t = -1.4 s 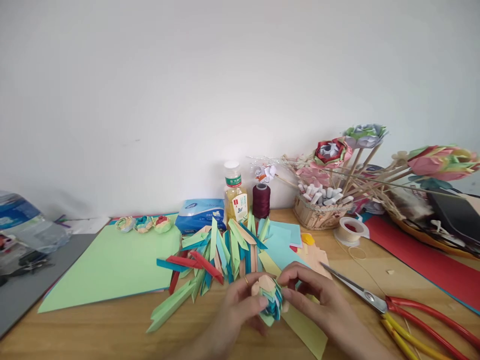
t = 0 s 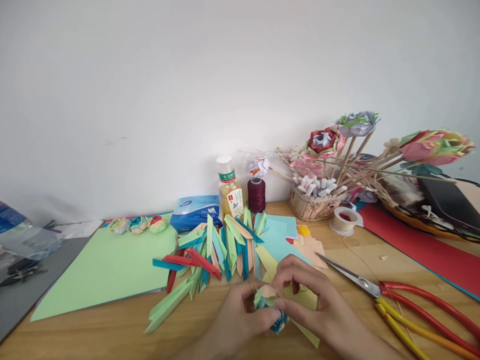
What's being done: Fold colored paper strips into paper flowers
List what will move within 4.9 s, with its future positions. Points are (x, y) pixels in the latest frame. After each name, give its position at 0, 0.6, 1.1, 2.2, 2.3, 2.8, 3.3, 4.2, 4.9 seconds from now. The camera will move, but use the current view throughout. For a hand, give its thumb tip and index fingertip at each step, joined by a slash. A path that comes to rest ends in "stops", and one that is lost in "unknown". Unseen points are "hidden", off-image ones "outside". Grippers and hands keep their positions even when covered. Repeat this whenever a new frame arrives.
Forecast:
teal, green and peach paper flower: (271, 307) (272, 308) (269, 301) (267, 288) (266, 288) (268, 289) (262, 290) stops
left hand: (283, 312)/(276, 301) (280, 310)/(284, 302) (263, 290)/(266, 285) (263, 287)/(263, 270) (262, 286)/(261, 269) (263, 283)/(263, 275) (257, 279)/(260, 274) (278, 311)/(262, 271) (277, 309)/(265, 268)
right hand: (273, 292)/(275, 294) (282, 274)/(281, 275) (275, 278)/(278, 284) (278, 275)/(275, 276) (277, 281)/(272, 276) (278, 281)/(282, 286) (280, 269)/(284, 282) (286, 287)/(276, 285) (288, 293)/(281, 294)

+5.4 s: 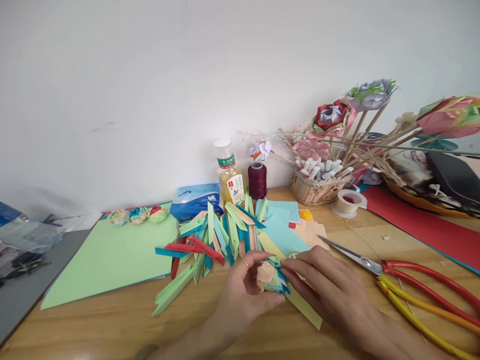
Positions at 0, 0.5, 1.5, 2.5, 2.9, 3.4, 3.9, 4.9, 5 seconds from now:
teal, green and peach paper flower: (271, 277) (274, 276) (267, 268) (273, 277) (273, 276) (272, 274) (269, 275) (273, 282) (273, 281)
left hand: (286, 300)/(272, 258) (284, 294)/(274, 256) (279, 286)/(270, 249) (283, 293)/(276, 262) (283, 293)/(276, 261) (269, 273)/(272, 264) (267, 270)/(268, 260) (275, 282)/(279, 269) (276, 283)/(280, 267)
right hand: (289, 272)/(281, 264) (293, 252)/(288, 258) (291, 266)/(282, 265) (289, 270)/(283, 265) (290, 272)/(282, 267) (296, 255)/(294, 264) (284, 271)/(289, 281) (289, 277)/(279, 271) (289, 277)/(279, 272)

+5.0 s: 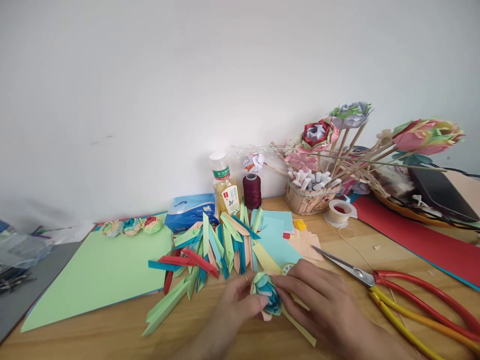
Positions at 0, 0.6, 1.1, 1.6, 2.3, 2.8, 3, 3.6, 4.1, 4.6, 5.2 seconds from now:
teal, green and peach paper flower: (266, 295) (269, 298) (266, 297) (269, 301) (269, 300) (268, 297) (266, 296) (263, 293) (259, 269) (261, 279) (261, 288)
left hand: (269, 297)/(273, 280) (272, 300)/(276, 282) (272, 299)/(276, 280) (271, 302)/(276, 286) (270, 300)/(274, 286) (265, 287)/(270, 287) (264, 282)/(268, 290) (243, 260)/(272, 272) (267, 293)/(254, 253) (274, 304)/(260, 260) (280, 314)/(264, 266)
right hand: (282, 290)/(272, 285) (282, 285)/(274, 283) (282, 295)/(272, 289) (283, 287)/(276, 289) (284, 290)/(272, 280) (270, 272)/(274, 280) (272, 273)/(272, 279) (273, 274)/(281, 288) (276, 268)/(279, 279) (287, 280)/(280, 280) (285, 284)/(277, 286)

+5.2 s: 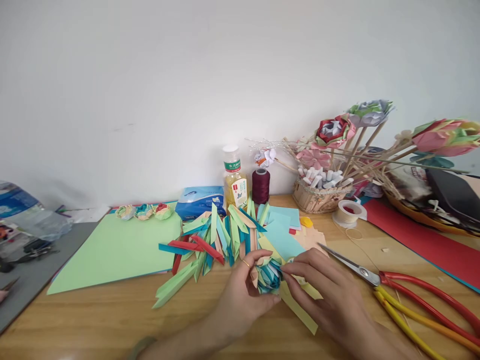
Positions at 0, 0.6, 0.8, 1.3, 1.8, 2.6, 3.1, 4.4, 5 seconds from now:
left hand: (284, 300)/(270, 256) (287, 308)/(273, 264) (288, 309)/(272, 265) (289, 304)/(271, 264) (288, 304)/(269, 268) (271, 284)/(268, 264) (272, 285)/(272, 259) (262, 262)/(264, 260) (257, 256)/(263, 263)
right hand: (291, 272)/(283, 273) (287, 269)/(284, 274) (289, 275)/(283, 277) (287, 280)/(276, 271) (285, 278)/(278, 273) (280, 266)/(284, 273) (281, 272)/(283, 281) (281, 272)/(288, 281) (290, 282)/(273, 274)

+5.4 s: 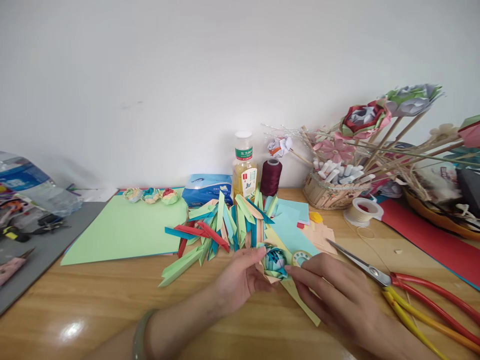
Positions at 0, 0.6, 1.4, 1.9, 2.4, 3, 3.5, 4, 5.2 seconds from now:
teal, green and peach paper flower: (275, 262) (276, 267) (277, 265) (274, 262) (276, 260) (273, 271) (277, 273) (280, 272) (283, 278)
left hand: (267, 246)/(270, 257) (273, 254)/(274, 257) (269, 249)/(275, 259) (263, 244)/(272, 254) (270, 256)/(276, 248) (257, 243)/(281, 257) (269, 247)/(289, 256) (272, 250)/(289, 253) (272, 251)/(284, 257)
right hand: (301, 278)/(285, 272) (288, 268)/(291, 275) (299, 269)/(289, 272) (301, 276)/(286, 269) (306, 271)/(296, 266) (294, 274)/(286, 269) (297, 270)/(287, 267) (296, 263)/(290, 269) (298, 271)/(290, 263)

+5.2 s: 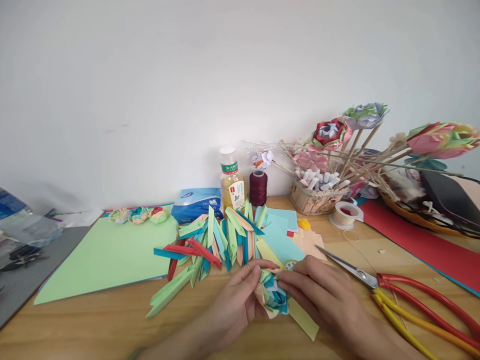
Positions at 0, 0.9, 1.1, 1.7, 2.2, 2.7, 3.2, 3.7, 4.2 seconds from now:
teal, green and peach paper flower: (272, 292) (270, 292) (269, 292) (261, 295) (262, 297) (267, 297) (267, 297) (271, 301) (271, 295)
left hand: (261, 264)/(273, 268) (261, 264)/(272, 267) (259, 262)/(272, 267) (248, 250)/(273, 280) (249, 253)/(274, 276) (254, 261)/(277, 272) (254, 261)/(278, 273) (259, 267)/(283, 280) (256, 261)/(280, 278)
right hand: (286, 282)/(278, 274) (291, 271)/(285, 276) (285, 277)/(275, 277) (275, 277)/(279, 294) (279, 291)/(272, 295) (279, 281)/(278, 296) (288, 294)/(273, 287) (285, 287)/(273, 278) (287, 270)/(282, 275)

